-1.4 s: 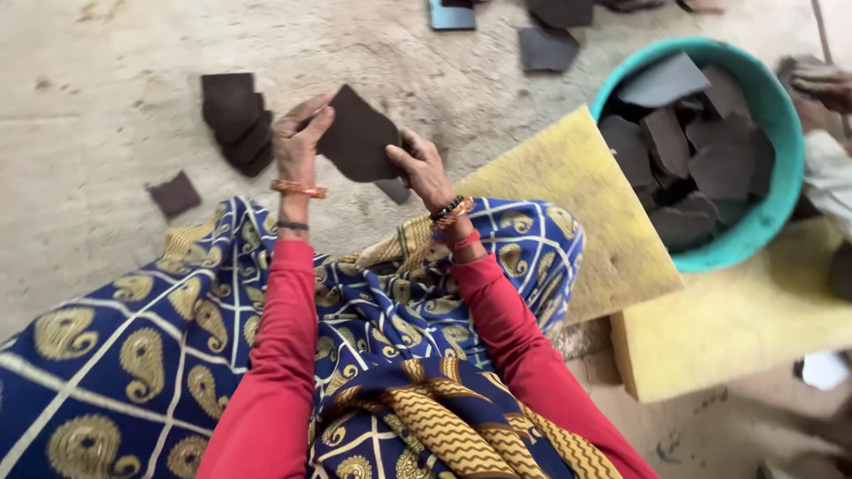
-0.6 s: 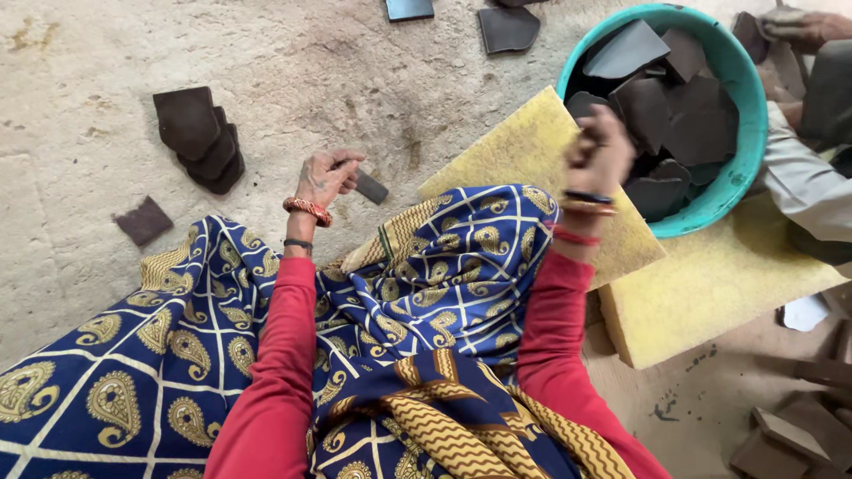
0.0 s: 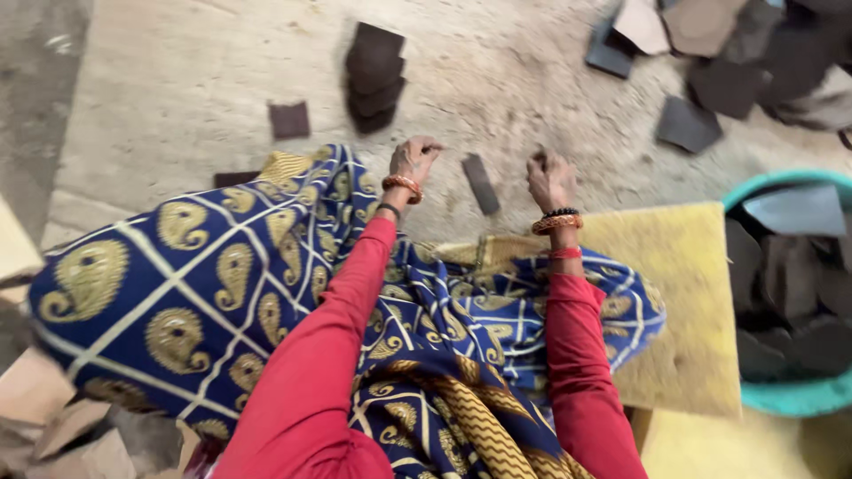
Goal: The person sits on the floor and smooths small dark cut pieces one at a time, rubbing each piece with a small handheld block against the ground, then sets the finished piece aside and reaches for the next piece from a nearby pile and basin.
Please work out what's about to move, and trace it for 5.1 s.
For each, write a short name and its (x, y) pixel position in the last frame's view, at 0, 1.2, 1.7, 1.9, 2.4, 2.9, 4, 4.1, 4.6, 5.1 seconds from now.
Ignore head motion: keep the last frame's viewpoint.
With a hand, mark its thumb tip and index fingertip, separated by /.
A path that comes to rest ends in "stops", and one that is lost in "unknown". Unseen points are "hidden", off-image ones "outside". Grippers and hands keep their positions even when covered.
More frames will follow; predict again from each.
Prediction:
small grey rectangular sanding block: (481, 184) (450, 175) (449, 170) (456, 163) (480, 133) (466, 134) (471, 132) (471, 132) (508, 126) (518, 135)
dark shield-shaped cut piece: (375, 53) (375, 42) (414, 66) (427, 94) (450, 146) (451, 148) (443, 150) (442, 147) (447, 146) (453, 148)
left hand: (441, 146)/(443, 140) (388, 68)/(332, 40) (406, 80)/(398, 64) (416, 100)/(404, 86) (435, 124)/(429, 123) (435, 145)/(420, 138) (472, 155)/(475, 111) (480, 152)/(485, 110) (497, 191)/(494, 146) (458, 167)/(431, 122)
right hand: (530, 159)/(529, 161) (454, 196)/(464, 172) (457, 172)/(459, 166) (458, 162)/(461, 166) (481, 139)/(484, 138) (456, 145)/(463, 153) (471, 137)/(474, 129) (472, 137)/(475, 133) (508, 133)/(509, 126) (519, 133)/(524, 126)

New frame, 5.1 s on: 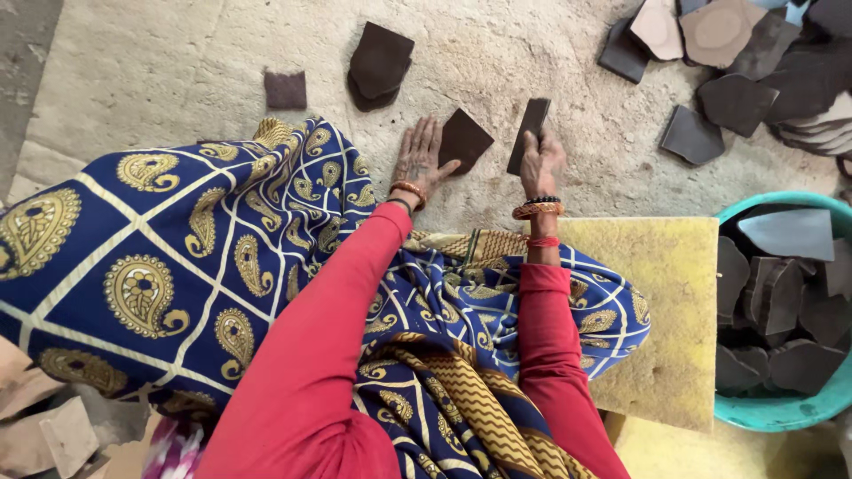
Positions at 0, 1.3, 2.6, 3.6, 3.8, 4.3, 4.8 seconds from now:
small grey rectangular sanding block: (528, 134) (516, 145) (480, 153) (469, 168) (487, 138) (486, 145) (477, 167)
left hand: (463, 160)/(440, 112) (452, 156)/(439, 136) (457, 162)/(453, 151) (457, 165)/(453, 160) (452, 162)/(444, 150) (455, 162)/(448, 151) (456, 166)/(440, 150)
right hand: (528, 133)/(533, 126) (516, 152)/(519, 128) (484, 174)/(484, 140) (471, 190)/(472, 160) (491, 153)/(491, 122) (484, 160)/(485, 133) (476, 177)/(478, 148)

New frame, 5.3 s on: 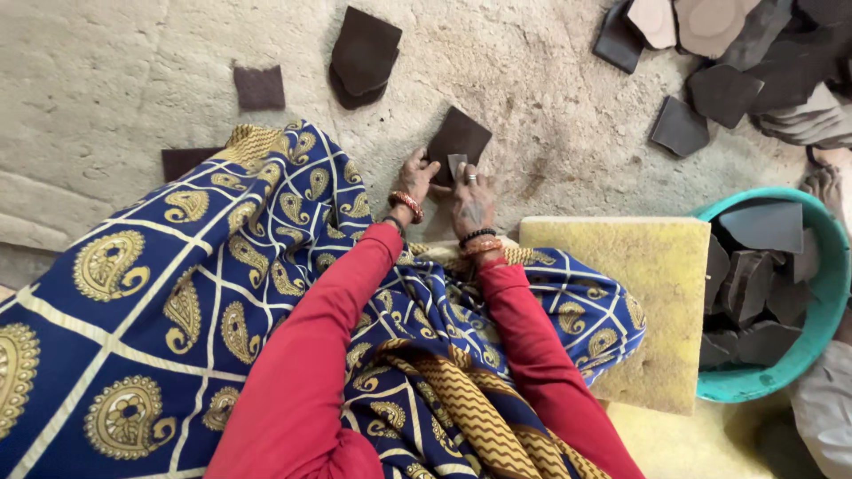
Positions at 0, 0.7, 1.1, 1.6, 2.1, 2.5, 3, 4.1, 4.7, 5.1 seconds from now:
small grey rectangular sanding block: (458, 169) (483, 139) (464, 166) (433, 150) (446, 120) (453, 118) (452, 138) (461, 144) (452, 149) (448, 145)
right hand: (460, 185)/(462, 155) (483, 151)/(486, 118) (460, 180)/(467, 149) (436, 166)/(433, 139) (453, 137)/(445, 103) (457, 136)/(452, 100) (460, 158)/(452, 117) (465, 161)/(461, 127) (454, 174)/(455, 137) (449, 163)/(447, 126)

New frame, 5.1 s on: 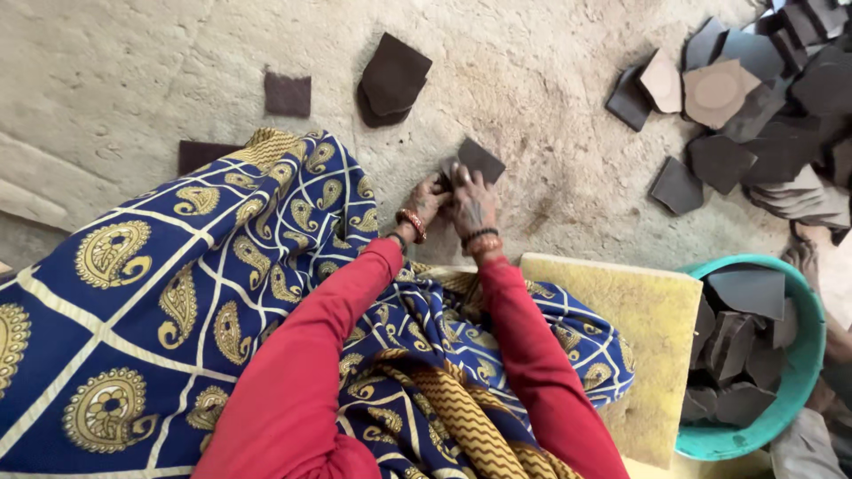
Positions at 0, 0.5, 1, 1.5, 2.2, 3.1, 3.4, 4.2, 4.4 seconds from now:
small grey rectangular sanding block: (454, 173) (463, 150) (467, 140) (483, 156) (494, 169) (485, 158) (449, 162) (498, 164) (492, 169)
left hand: (459, 189)/(456, 178) (460, 189)/(458, 174) (459, 191)/(454, 172) (452, 193)/(451, 179) (454, 196)/(452, 182) (453, 196)/(449, 183) (450, 184)/(445, 164) (451, 193)/(446, 176) (455, 190)/(452, 179)
right hand: (452, 191)/(456, 155) (463, 173)/(464, 140) (468, 157)/(465, 128) (481, 176)/(485, 145) (492, 186)/(497, 153) (481, 177)/(489, 141) (449, 180)/(452, 142) (495, 178)/(503, 143) (489, 185)/(494, 150)

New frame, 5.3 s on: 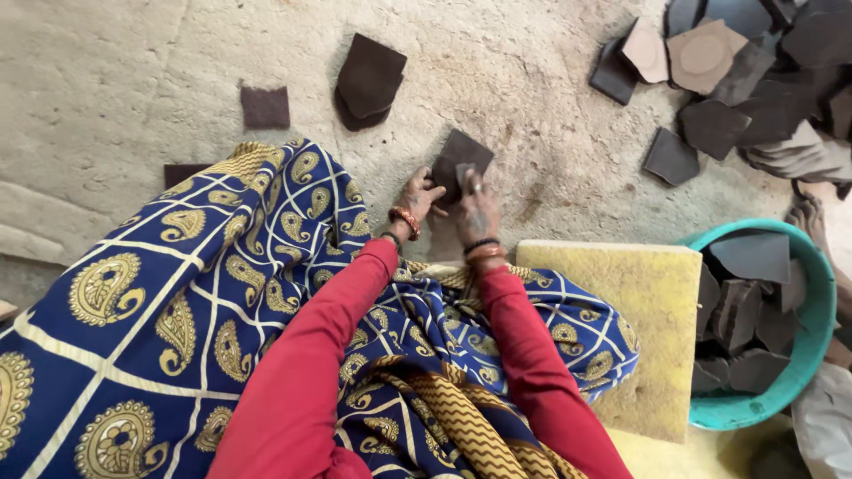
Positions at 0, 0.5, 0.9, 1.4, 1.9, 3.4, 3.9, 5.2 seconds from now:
small grey rectangular sanding block: (466, 177) (445, 173) (460, 144) (456, 132) (454, 149) (451, 164) (455, 146) (468, 145)
right hand: (458, 197)/(467, 163) (439, 198)/(447, 159) (457, 159)/(457, 129) (457, 146)/(454, 111) (452, 165)/(451, 130) (438, 202)/(452, 155) (452, 170)/(453, 132) (470, 163)/(469, 128)

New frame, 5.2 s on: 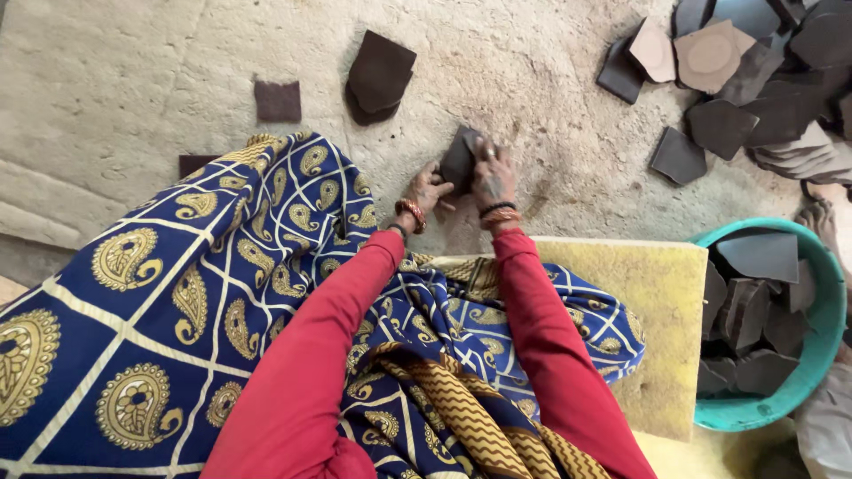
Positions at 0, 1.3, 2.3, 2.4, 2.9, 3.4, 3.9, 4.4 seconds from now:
small grey rectangular sanding block: (475, 144) (456, 135) (486, 142) (491, 152) (454, 136) (487, 144) (462, 138) (459, 157)
right hand: (477, 162)/(476, 127) (452, 152)/(455, 121) (487, 162)/(487, 129) (493, 167)/(495, 134) (455, 156)/(452, 132) (486, 160)/(486, 123) (451, 179)/(463, 123) (451, 187)/(455, 142)

